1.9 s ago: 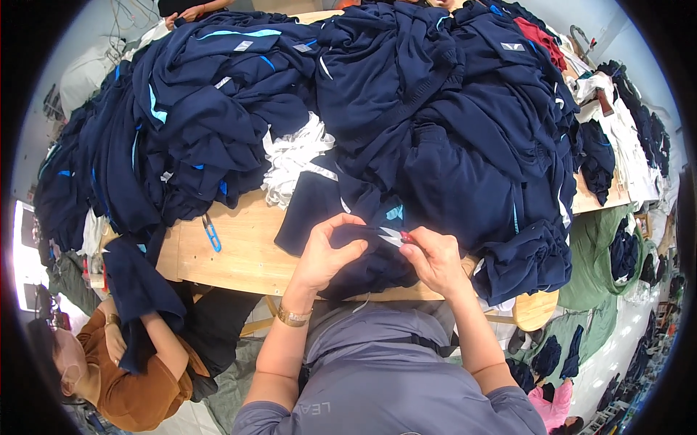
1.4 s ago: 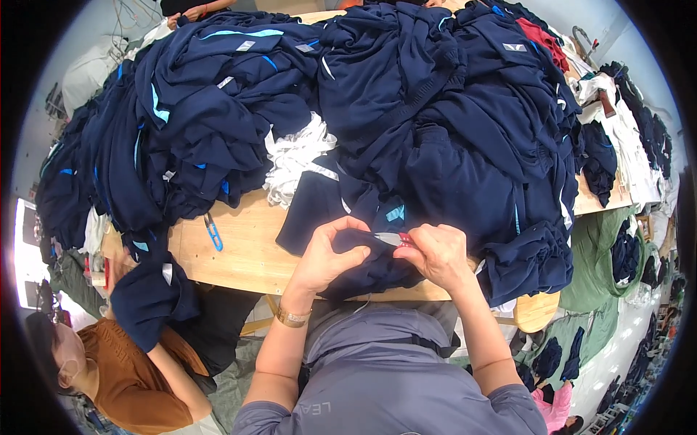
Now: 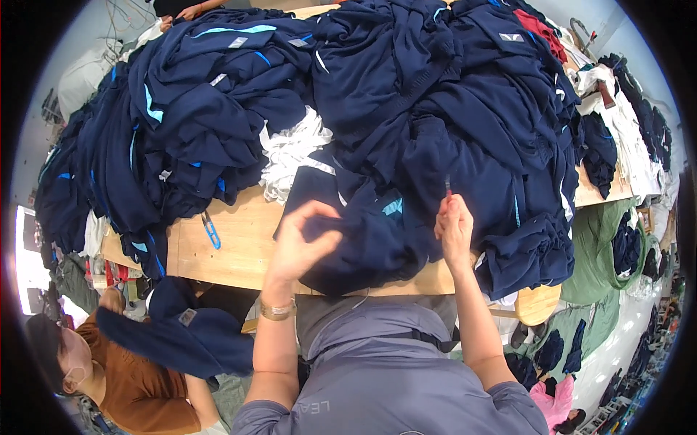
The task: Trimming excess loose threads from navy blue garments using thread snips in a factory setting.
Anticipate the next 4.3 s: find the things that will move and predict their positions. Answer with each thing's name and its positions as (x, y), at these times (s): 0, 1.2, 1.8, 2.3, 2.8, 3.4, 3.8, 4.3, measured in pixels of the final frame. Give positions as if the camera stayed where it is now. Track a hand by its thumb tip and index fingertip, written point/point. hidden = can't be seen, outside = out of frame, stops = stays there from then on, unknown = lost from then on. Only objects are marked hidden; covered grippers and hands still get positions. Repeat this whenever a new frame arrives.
red thread snips: (449, 194) (381, 228) (402, 190) (372, 209) (410, 184) (405, 187) (378, 213) (439, 123)
navy garment with white stripe: (351, 239) (330, 236) (327, 219) (328, 217) (331, 212) (343, 214) stops
left hand: (336, 236)/(333, 224) (306, 189)/(301, 191) (339, 231)/(341, 221) (321, 205)/(321, 197) (352, 248)/(342, 241) (318, 179)/(315, 178) (322, 171)/(326, 168) (385, 164)/(367, 158)
right hand: (448, 202)/(440, 214) (364, 255)/(375, 234) (372, 209)/(387, 208) (347, 238)/(362, 224) (365, 205)/(389, 199) (375, 191)/(387, 196) (354, 209)/(379, 214) (414, 141)/(422, 148)

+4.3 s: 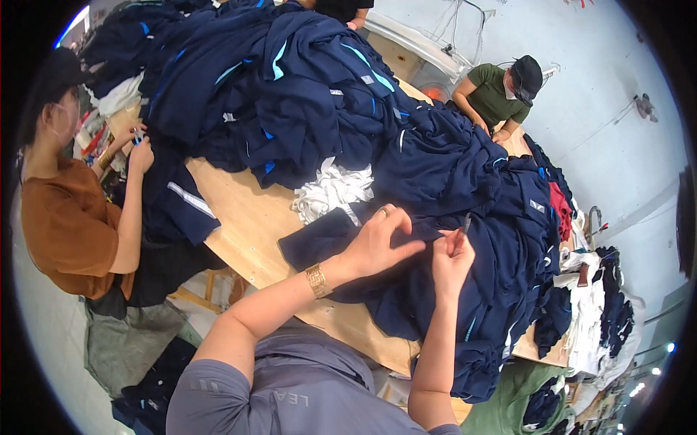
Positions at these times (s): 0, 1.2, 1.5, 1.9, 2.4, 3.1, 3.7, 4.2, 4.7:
red thread snips: (461, 234) (500, 231) (555, 263) (530, 237) (456, 288) (427, 282) (418, 283) (421, 293) (397, 275)
navy garment with white stripe: (354, 256) (403, 296) (438, 297) (385, 252) (322, 270) (319, 266) (314, 264) (325, 264) (331, 256)
left hand: (410, 241)/(402, 229) (333, 215)/(343, 205) (299, 150)/(326, 145) (251, 146)/(261, 133) (106, 324)/(90, 392) (342, 319)/(350, 302) (298, 244)/(293, 228) (369, 249)/(361, 256) (356, 248)/(356, 235)
right hand: (436, 237)/(441, 244) (467, 243)/(477, 250) (526, 258)/(525, 277) (498, 227)/(500, 244) (442, 273)/(439, 281) (416, 276)/(420, 288) (401, 273)/(405, 273) (401, 284)/(403, 298) (382, 279)/(389, 290)

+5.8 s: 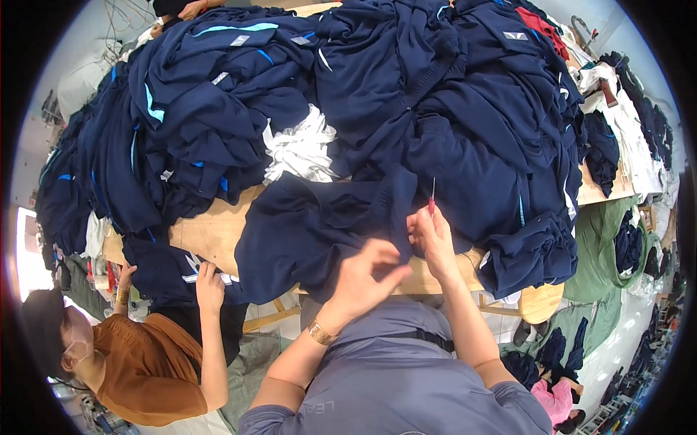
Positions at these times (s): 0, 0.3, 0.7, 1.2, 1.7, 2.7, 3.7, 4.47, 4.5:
red thread snips: (432, 202) (446, 207) (462, 201) (421, 205) (397, 229) (389, 233) (436, 210) (394, 241) (388, 244)
navy garment with white stripe: (325, 231) (332, 235) (335, 240) (325, 243) (324, 247) (321, 245) (320, 226) (312, 229) (312, 229)
left hand: (404, 267)/(391, 252) (395, 251)/(383, 244) (383, 214)/(393, 220) (375, 234)/(373, 207) (371, 241)/(369, 220) (374, 250)/(378, 231) (339, 217)/(324, 219) (285, 226)/(298, 212) (288, 228)/(302, 214)
right hand: (419, 209)/(419, 221) (419, 226)/(437, 225) (435, 224)/(450, 222) (401, 222)/(415, 224) (390, 244)/(414, 239) (387, 250)/(411, 240) (414, 226)/(427, 225) (374, 237)/(390, 220) (360, 249)/(379, 228)

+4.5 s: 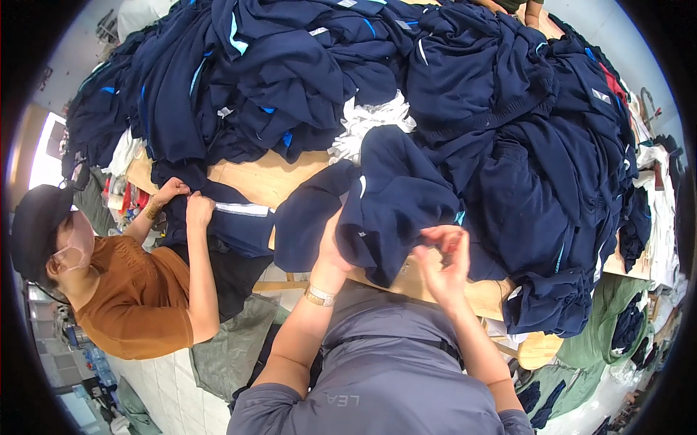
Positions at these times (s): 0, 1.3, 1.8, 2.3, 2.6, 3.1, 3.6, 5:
red thread snips: (444, 250) (419, 268) (463, 213) (452, 225) (437, 233) (430, 241) (429, 251) (415, 249)
left hand: (346, 203)/(365, 194) (368, 292)/(365, 269) (376, 270)/(378, 262) (372, 236)/(378, 237) (374, 269)/(363, 258) (379, 253)/(382, 246) (382, 232)/(383, 212) (379, 227)/(380, 205)
right hand: (416, 247)/(440, 232) (399, 271)/(412, 260) (430, 240)/(452, 233) (423, 237)/(437, 226) (411, 248)/(423, 241) (406, 256)/(417, 249) (400, 257)/(418, 248) (403, 263)/(434, 259)

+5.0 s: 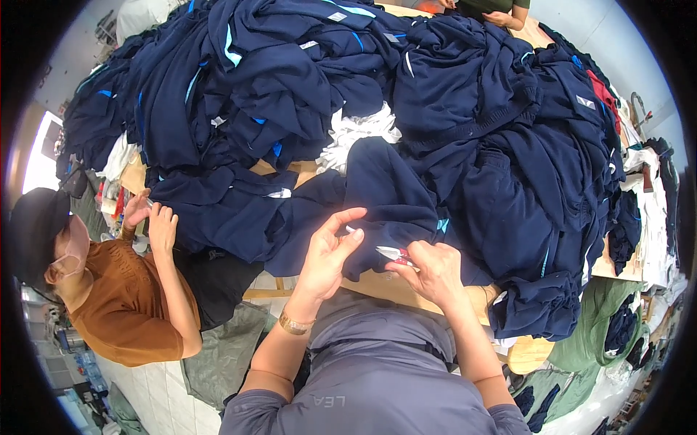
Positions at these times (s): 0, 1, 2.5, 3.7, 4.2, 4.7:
red thread snips: (400, 256) (385, 264) (413, 252) (407, 254) (427, 245) (417, 235)
navy garment with white stripe: (359, 212) (359, 213) (364, 212) (366, 213) (366, 204) (441, 239)
left hand: (364, 234)/(365, 213) (370, 243)/(387, 253) (380, 248)/(393, 242) (374, 249)/(389, 248) (385, 254)/(398, 255) outside/(221, 420)
right hand: (387, 269)/(418, 265) (394, 264)/(396, 257) (399, 262)/(420, 266) (393, 266)/(419, 266) (397, 256)/(417, 249) (397, 244)/(415, 238)

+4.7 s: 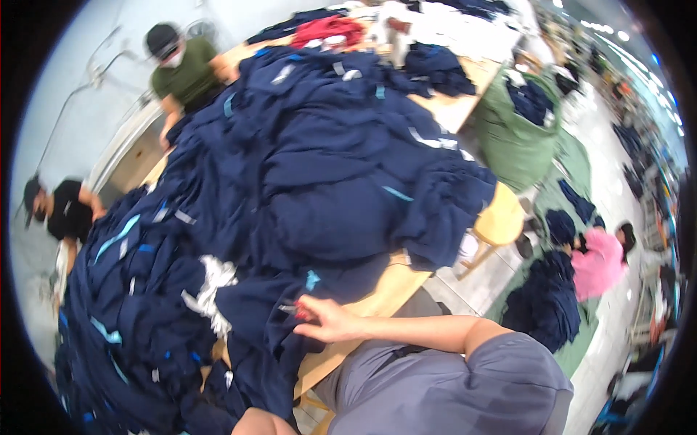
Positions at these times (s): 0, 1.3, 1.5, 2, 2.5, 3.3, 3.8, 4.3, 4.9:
red thread snips: (300, 311) (305, 299) (312, 281) (306, 317) (302, 315) (308, 320) (313, 277) (319, 310) (315, 316)
navy garment with white stripe: (267, 332) (259, 336) (259, 336) (254, 343) stops
left hand: outside (288, 328)/(295, 328) (271, 333)/(277, 330) (267, 338)/(271, 338) (271, 337)/(276, 337) (276, 342)/(283, 344) (288, 334)/(289, 333) (283, 343)/(280, 331) (290, 343)/(282, 332)
right hand: (296, 331)/(301, 313) (312, 326)/(306, 310) (311, 305)/(320, 297) (308, 331)/(322, 308) (307, 329)/(315, 307) (304, 320)/(290, 316) (305, 293)/(305, 293) (317, 322)/(329, 312) (316, 330)/(322, 315)

